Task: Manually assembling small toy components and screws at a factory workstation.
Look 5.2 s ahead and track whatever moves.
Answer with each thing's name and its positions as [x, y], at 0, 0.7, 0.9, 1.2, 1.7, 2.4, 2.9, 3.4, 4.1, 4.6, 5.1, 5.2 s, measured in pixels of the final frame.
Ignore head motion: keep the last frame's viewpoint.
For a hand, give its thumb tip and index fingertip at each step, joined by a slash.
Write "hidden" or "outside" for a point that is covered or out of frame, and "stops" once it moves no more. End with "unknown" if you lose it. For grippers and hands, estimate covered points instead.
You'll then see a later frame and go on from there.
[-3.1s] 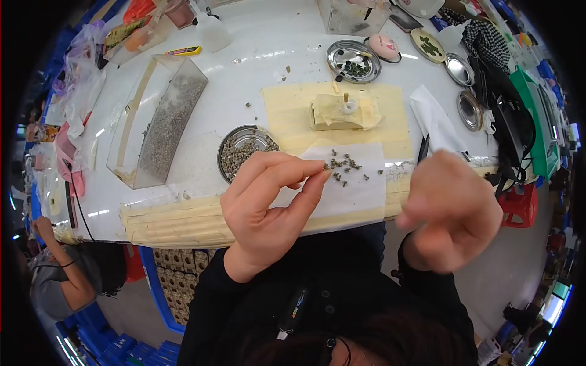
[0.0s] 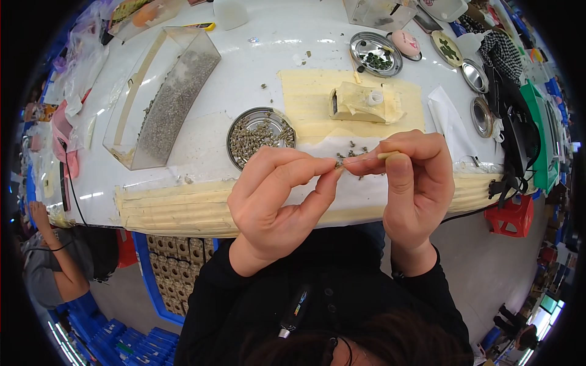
small metal toy component: [339, 165] [339, 165] [338, 164] [340, 164] [340, 165] [337, 167] [340, 176] [342, 178] [343, 172] [347, 178] [346, 184] [345, 183]
thin glue applicator needle with tan handle: [387, 155] [384, 157] [382, 160] [399, 148] [391, 150] [427, 108] [378, 86] stops
left hand: [325, 169]/[322, 160] [328, 171]/[324, 162] [328, 171]/[323, 160] [327, 170]/[325, 161] [327, 171]/[325, 162] [323, 169]/[320, 163] [322, 175]/[323, 169] [331, 181]/[331, 171] [332, 178]/[335, 167] [333, 183]/[336, 171] [334, 190]/[337, 176] [331, 189]/[333, 174]
right hand: [388, 160]/[385, 147] [376, 162]/[385, 150] [376, 162]/[385, 152] [403, 148]/[399, 141] [387, 153]/[389, 143] [430, 106]/[434, 108] [347, 166]/[347, 168] [343, 170]/[347, 176] [347, 174]/[356, 172] [351, 172]/[349, 174] [355, 171]/[342, 180] [354, 172]/[343, 177]

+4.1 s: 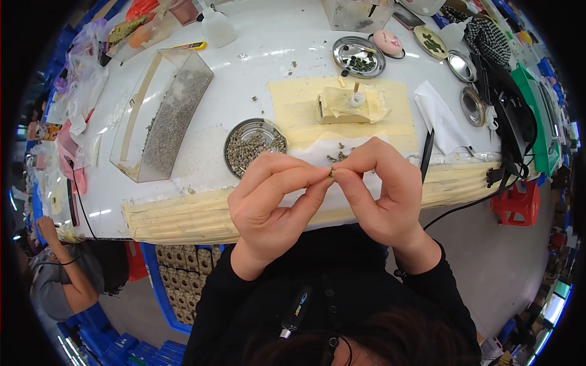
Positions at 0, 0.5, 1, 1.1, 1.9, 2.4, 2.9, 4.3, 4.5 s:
small metal toy component: [331, 172] [335, 177] [334, 184] [333, 182] [336, 177] [337, 176] [332, 168] [332, 175] [336, 181]
left hand: [323, 179]/[323, 168] [324, 184]/[324, 171] [325, 191]/[324, 176] [322, 189]/[321, 174] [325, 180]/[324, 171] [326, 180]/[328, 171] [317, 175]/[320, 167] [321, 182]/[321, 171] [325, 183]/[326, 172]
right hand: [334, 173]/[343, 171] [338, 171]/[338, 174] [341, 170]/[331, 180] [341, 171]/[332, 177] [343, 171]/[335, 168] [344, 169]/[335, 171] [339, 173]/[338, 164] [344, 171]/[332, 169] [342, 174]/[327, 171]

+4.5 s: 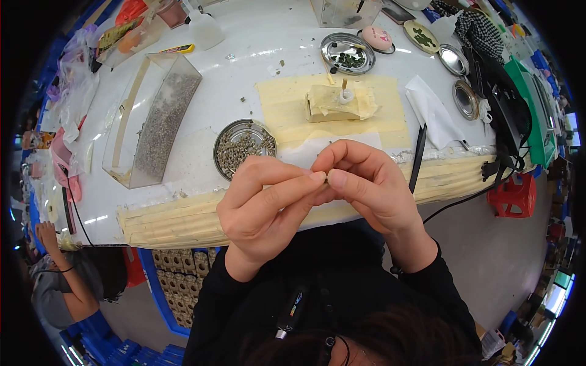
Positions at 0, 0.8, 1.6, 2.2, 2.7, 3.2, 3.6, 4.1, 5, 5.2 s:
right hand: [332, 173]/[317, 169] [336, 176]/[326, 174] [327, 175]/[330, 162] [337, 177]/[327, 175] [332, 176]/[330, 165] [336, 176]/[325, 176] [326, 176]/[328, 166] [338, 177]/[328, 172] [330, 173]/[331, 161] [333, 173]/[327, 163]

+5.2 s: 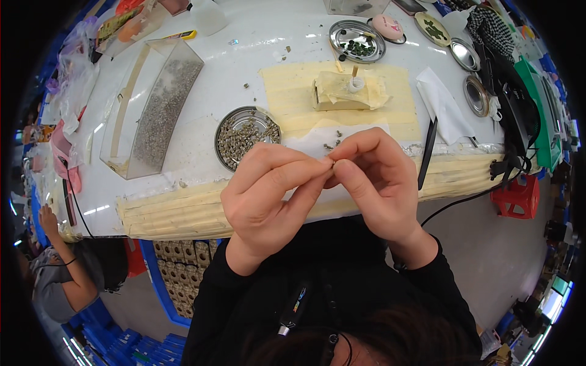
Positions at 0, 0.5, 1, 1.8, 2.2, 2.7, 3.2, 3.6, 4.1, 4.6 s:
right hand: [340, 165]/[333, 154] [332, 165]/[335, 154] [335, 168]/[336, 155] [329, 164]/[335, 155] [339, 161]/[329, 155] [332, 167]/[330, 153] [341, 154]/[327, 155] [341, 158]/[328, 158] [340, 160]/[334, 154] [339, 162]/[333, 156]

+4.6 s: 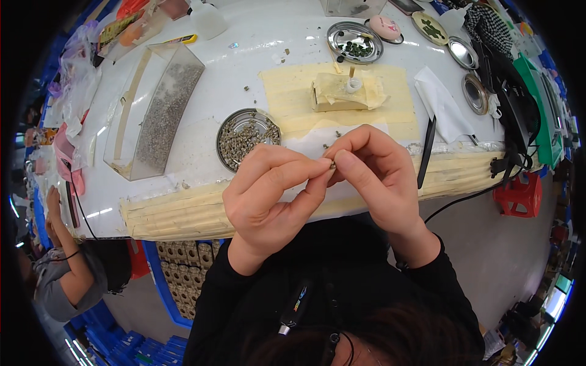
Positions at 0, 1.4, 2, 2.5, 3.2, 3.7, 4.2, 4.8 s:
small metal toy component: [332, 165] [320, 148] hidden hidden hidden hidden hidden hidden
small metal toy component: hidden hidden hidden hidden [260, 141] [278, 145] [327, 178] [328, 179]
left hand: [316, 169]/[317, 159] [311, 158]/[311, 150] [238, 144]/[236, 136] [260, 139]/[260, 131] [240, 146]/[254, 129] [260, 155]/[269, 132] [318, 190]/[320, 170] [322, 190]/[322, 173]
right hand: [338, 161]/[332, 155] [394, 140]/[396, 135] [387, 149]/[389, 143] [393, 139]/[395, 132] [358, 159]/[360, 154] [351, 156]/[351, 149] [337, 181]/[342, 175] [333, 177]/[338, 171]

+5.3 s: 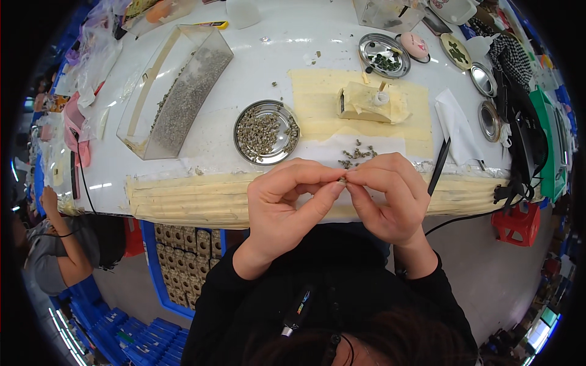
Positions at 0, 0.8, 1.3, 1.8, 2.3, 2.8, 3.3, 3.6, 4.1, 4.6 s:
small metal toy component: [343, 180] [345, 183] [346, 182] [346, 184] [346, 187] [345, 186] [345, 190] [347, 191] [350, 198] [353, 197]
left hand: [335, 191]/[339, 172] [335, 193]/[342, 174] [336, 192]/[341, 176] [339, 191]/[342, 175] [337, 193]/[342, 179] [339, 195]/[343, 180] [336, 195]/[342, 183] [338, 194]/[344, 186] [341, 203]/[347, 195] [344, 202]/[352, 193]
right hand: [349, 179]/[356, 176] [350, 182]/[358, 179] [353, 184]/[360, 178] [350, 186]/[359, 182] [349, 186]/[357, 180] [348, 185]/[354, 182] [356, 192]/[361, 185] outside outside outside

